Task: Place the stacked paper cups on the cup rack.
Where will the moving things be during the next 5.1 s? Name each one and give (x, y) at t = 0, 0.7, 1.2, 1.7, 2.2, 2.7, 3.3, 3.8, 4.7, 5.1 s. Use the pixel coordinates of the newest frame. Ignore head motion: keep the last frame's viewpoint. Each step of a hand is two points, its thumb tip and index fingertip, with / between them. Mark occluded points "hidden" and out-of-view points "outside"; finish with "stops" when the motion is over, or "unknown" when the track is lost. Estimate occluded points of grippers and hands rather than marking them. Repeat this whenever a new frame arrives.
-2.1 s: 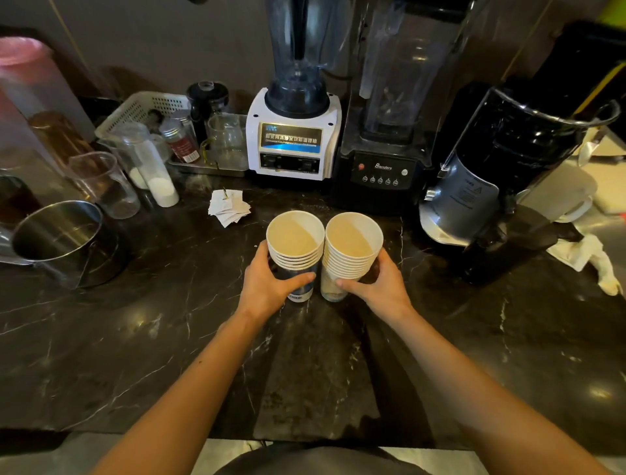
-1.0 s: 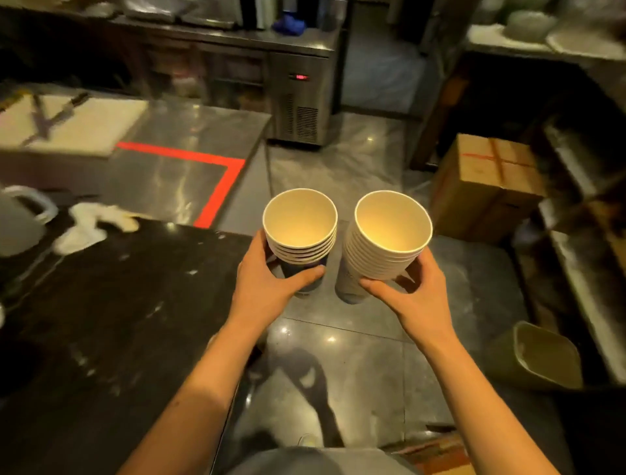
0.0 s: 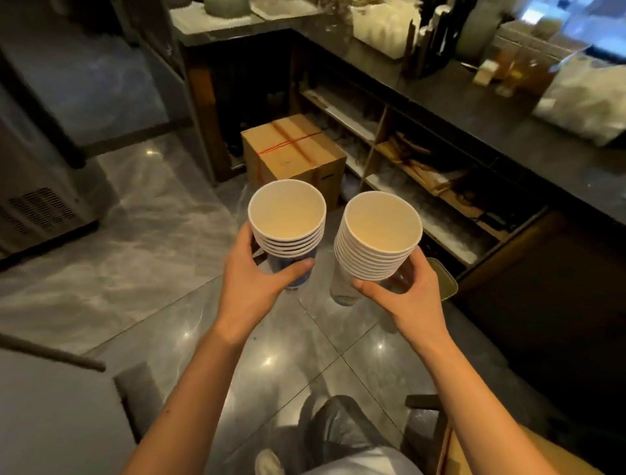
stack of blue paper cups: (289, 233) (391, 90) (401, 48) (436, 47) (448, 54) (450, 52) (450, 45) (450, 38) stops
stack of white printed paper cups: (374, 247) (434, 119) (440, 74) (467, 60) (478, 58) (480, 43) (459, 11) outside outside outside
left hand: (314, 256)/(272, 204) (400, 108)/(379, 79) (407, 60)/(399, 38) (438, 57)/(431, 43) (449, 63)/(444, 51) (448, 60)/(444, 47) (447, 21)/outside outside outside outside
right hand: (356, 276)/(388, 228) (421, 133)/(450, 106) (424, 74)/(449, 65) (451, 61)/(476, 54) (464, 57)/(490, 51) (465, 43)/(489, 37) outside outside outside outside/(452, 2)

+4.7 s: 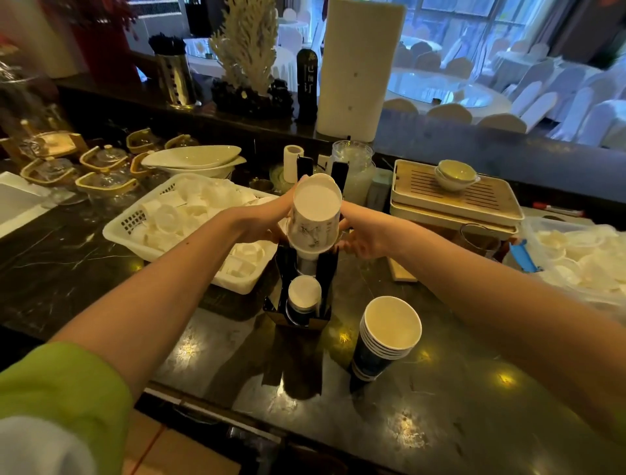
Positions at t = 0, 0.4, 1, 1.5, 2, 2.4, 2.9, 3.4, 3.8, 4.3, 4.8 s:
stack of blue paper cups: (383, 340) (383, 340) (383, 340) (383, 340) (386, 340) (389, 342) (339, 344) (308, 304) (297, 284) (303, 286) (300, 297)
left hand: (311, 189)/(313, 197) (292, 207)/(309, 211) (306, 235)/(306, 206) (342, 336)/(337, 295) (390, 371)/(371, 304) (387, 353)/(363, 289) (329, 327)/(308, 264) (299, 261)/(308, 281) (275, 262)/(283, 254) (287, 256)/(292, 264) (279, 275)/(295, 283)
right hand: (319, 199)/(323, 229) (332, 209)/(326, 221) (323, 234)/(323, 199) (398, 302)/(406, 261) (394, 363)/(404, 313) (403, 347)/(410, 300) (361, 298)/(357, 260) (323, 261)/(326, 298) (319, 261)/(321, 295) (321, 270)/(324, 291) (318, 271)/(315, 281)

